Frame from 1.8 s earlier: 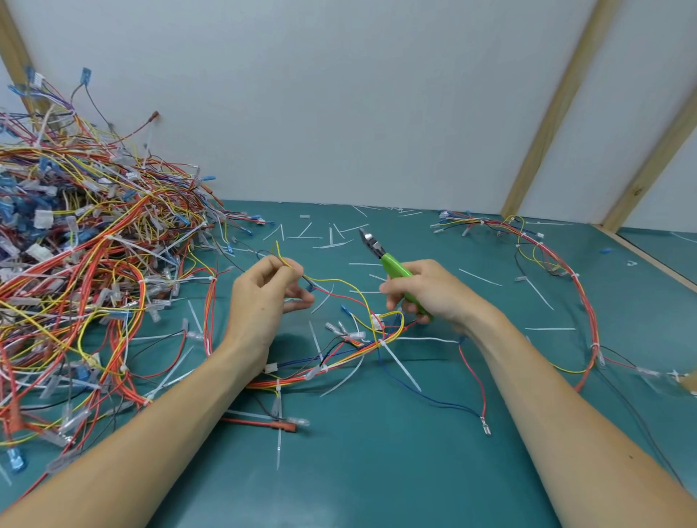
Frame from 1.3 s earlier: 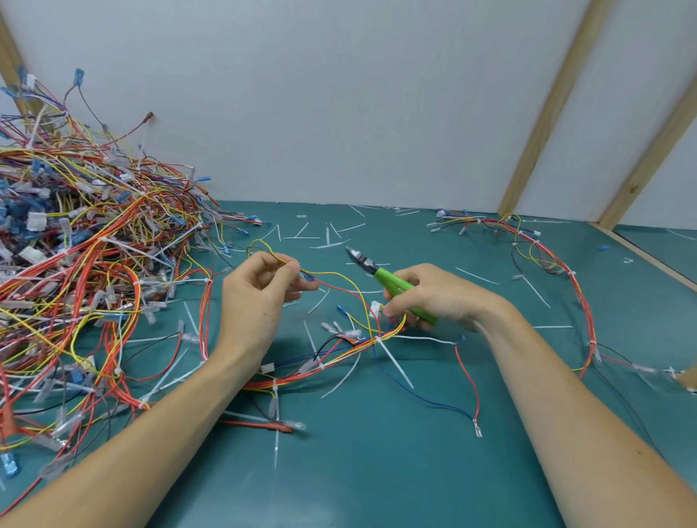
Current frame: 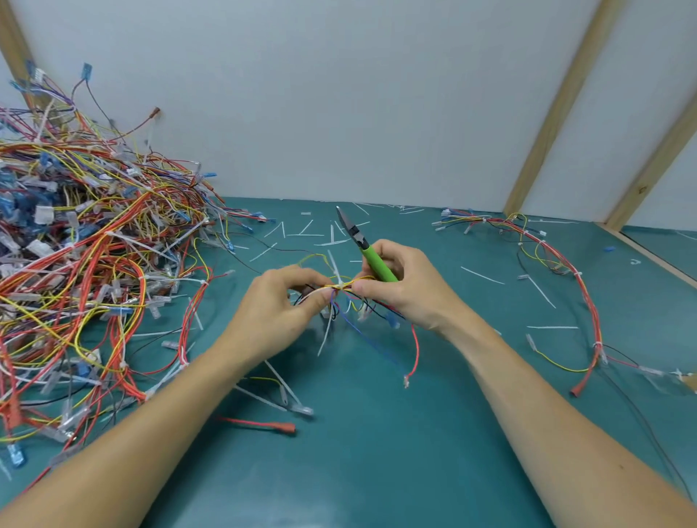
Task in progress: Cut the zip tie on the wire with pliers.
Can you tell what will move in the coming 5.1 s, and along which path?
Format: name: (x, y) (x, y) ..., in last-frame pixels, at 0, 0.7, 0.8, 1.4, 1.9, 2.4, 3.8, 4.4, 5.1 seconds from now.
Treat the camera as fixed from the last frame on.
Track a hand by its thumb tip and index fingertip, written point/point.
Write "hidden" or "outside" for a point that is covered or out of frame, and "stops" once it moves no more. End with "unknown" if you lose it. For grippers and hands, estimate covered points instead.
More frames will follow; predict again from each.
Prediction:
green-handled cutting pliers: (370, 255) (378, 250) (383, 250) (390, 265) (390, 275) (388, 275) (388, 283) (380, 250) (387, 232)
left hand: (332, 289)/(337, 290) (330, 266)/(335, 301) (336, 286)/(338, 301) (327, 280)/(327, 300) (334, 286)/(328, 302) (333, 285)/(330, 299) (335, 289)/(331, 303) (327, 279)/(328, 296) (306, 261)/(330, 264)
right hand: (354, 288)/(368, 275) (339, 279)/(360, 268) (342, 277)/(362, 267) (373, 281)/(374, 269) (376, 292)/(379, 275) (375, 295)/(375, 272) (374, 298)/(374, 282) (365, 275)/(376, 269) (377, 252)/(395, 236)

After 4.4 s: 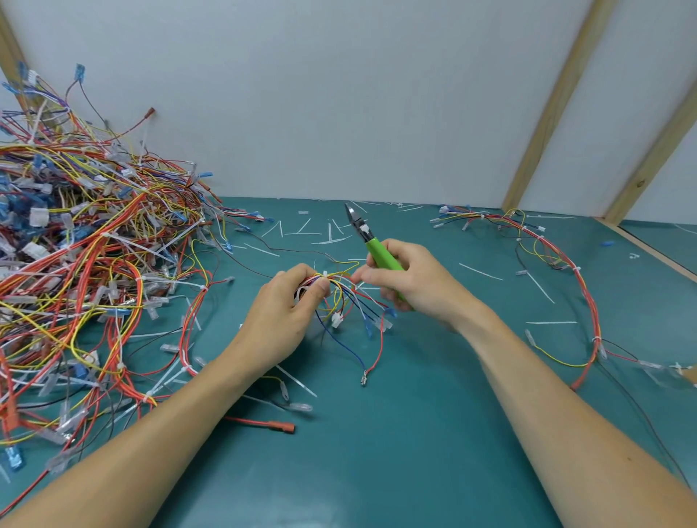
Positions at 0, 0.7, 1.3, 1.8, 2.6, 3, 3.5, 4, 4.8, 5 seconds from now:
green-handled cutting pliers: (377, 248) (384, 230) (355, 282) (367, 276) (369, 253) (373, 254) (373, 248) (385, 278) stops
multicolored wire harness with zip ties: (332, 287) (331, 283) (329, 329) (337, 308) (341, 291) (335, 290) (328, 293) (323, 295) (329, 300) (330, 301)
left hand: (325, 278)/(326, 295) (303, 260)/(327, 263) (252, 267)/(268, 255) (247, 236)/(260, 237) (329, 277)/(335, 274) (345, 284)/(340, 267) (329, 277)/(333, 284) (329, 284)/(323, 277) (340, 291)/(335, 281) (339, 291)/(334, 283)
right hand: (362, 273)/(373, 267) (374, 250)/(391, 233) (346, 324)/(354, 296) (354, 315)/(366, 298) (343, 284)/(350, 268) (337, 273)/(347, 262) (354, 253)/(357, 261) (375, 303)/(366, 274) stops

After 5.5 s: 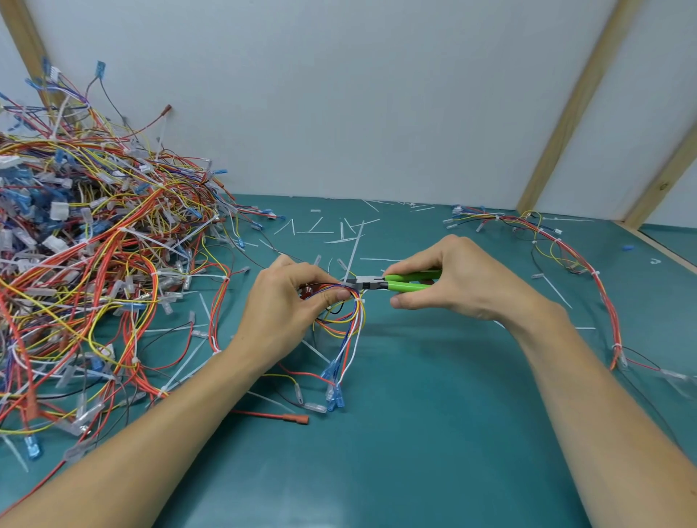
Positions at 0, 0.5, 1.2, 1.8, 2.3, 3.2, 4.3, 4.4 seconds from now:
green-handled cutting pliers: (396, 282) (397, 280) (379, 258) (387, 243) (377, 253) (399, 243) (405, 235) (403, 237)
multicolored wire harness with zip ties: (344, 299) (346, 299) (342, 279) (347, 280) (350, 282) (339, 291) (343, 262) (343, 266)
left hand: (352, 292)/(348, 283) (352, 292)/(348, 280) (341, 274)/(336, 265) (348, 288)/(351, 273) (337, 293)/(349, 258) (280, 278)/(291, 241) (337, 273)/(338, 276) (339, 277)/(338, 281)
right hand: (387, 302)/(380, 275) (390, 301)/(382, 279) (347, 288)/(366, 273) (370, 270)/(378, 252) (359, 278)/(374, 264) (384, 277)/(388, 257) (378, 255)/(396, 241) (377, 255)/(394, 242)

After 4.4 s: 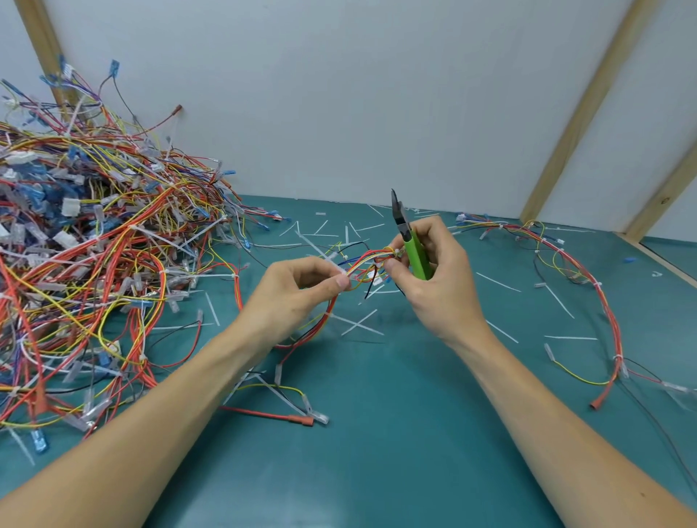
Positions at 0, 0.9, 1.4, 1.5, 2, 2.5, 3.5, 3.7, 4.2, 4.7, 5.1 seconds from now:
green-handled cutting pliers: (411, 243) (373, 259) (411, 234) (408, 250) (401, 276) (400, 274) (399, 279) (399, 281) (398, 281) (397, 280) (412, 233)
multicolored wire harness with zip ties: (351, 270) (356, 281) (348, 274) (351, 277) (354, 290) (353, 290) (354, 290) (354, 291) (354, 291) (353, 291) (351, 273)
left hand: (346, 280)/(345, 284) (358, 290)/(352, 301) (332, 271)/(337, 282) (338, 272)/(340, 288) (348, 279)/(344, 284) (350, 272)/(347, 281) (349, 275)/(341, 283) (348, 276)/(339, 284) (347, 277)/(339, 284) (345, 276)/(339, 283) (338, 268)/(334, 274)
right hand: (385, 260)/(402, 248) (359, 280)/(368, 265) (385, 247)/(404, 240) (384, 272)/(401, 256) (386, 298)/(386, 272) (389, 293)/(390, 268) (383, 296)/(387, 280) (384, 297)/(385, 279) (382, 297)/(383, 278) (380, 296)/(381, 277) (399, 237)/(403, 248)

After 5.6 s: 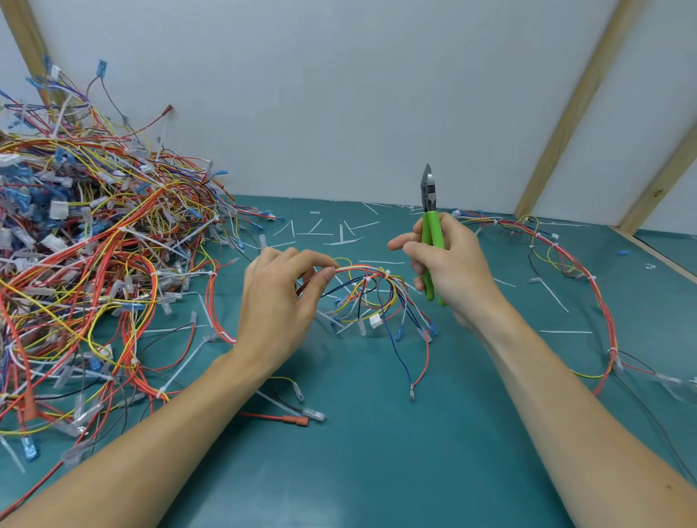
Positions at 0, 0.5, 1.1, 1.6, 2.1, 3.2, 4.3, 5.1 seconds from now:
green-handled cutting pliers: (431, 226) (373, 252) (387, 259) (389, 257) (422, 236) (383, 247) (449, 235) (383, 268)
multicolored wire harness with zip ties: (348, 271) (355, 277) (354, 275) (347, 281) (345, 265) (348, 290) (340, 245) (353, 288)
left hand: (333, 267)/(337, 268) (344, 276)/(349, 272) (329, 270)/(338, 269) (325, 257)/(332, 261) (291, 251)/(309, 245) (341, 288)/(347, 323) (308, 255)/(310, 262) (343, 278)/(338, 285)
right hand: (409, 251)/(419, 236) (366, 276)/(376, 255) (368, 291)/(382, 269) (359, 283)/(373, 268) (394, 259)/(408, 244) (375, 268)/(379, 248) (421, 248)/(436, 241) (356, 292)/(365, 275)

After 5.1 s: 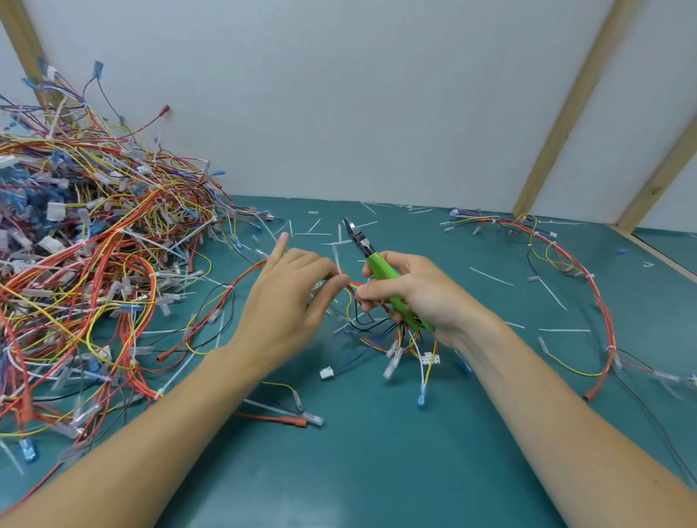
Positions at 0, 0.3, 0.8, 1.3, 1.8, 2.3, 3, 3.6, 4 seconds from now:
green-handled cutting pliers: (380, 268) (370, 260) (365, 262) (385, 252) (415, 228) (382, 285) (380, 281) (381, 284) (376, 278)
multicolored wire harness with zip ties: (351, 287) (347, 305) (353, 310) (356, 302) (348, 293) (337, 291) (335, 288) (337, 290) (332, 279)
left hand: (341, 278)/(335, 285) (342, 284)/(336, 307) (351, 291)/(342, 304) (347, 292)/(342, 294) (335, 282)/(331, 295) (328, 277)/(323, 285) (326, 278)/(322, 281) (328, 279)/(322, 284) (322, 272)/(318, 278)
right hand: (353, 292)/(363, 275) (347, 279)/(358, 271) (345, 289)/(355, 273) (361, 269)/(373, 262) (396, 233)/(407, 237) (366, 301)/(375, 287) (362, 294)/(375, 283) (364, 297)/(378, 288) (358, 290)/(372, 283)

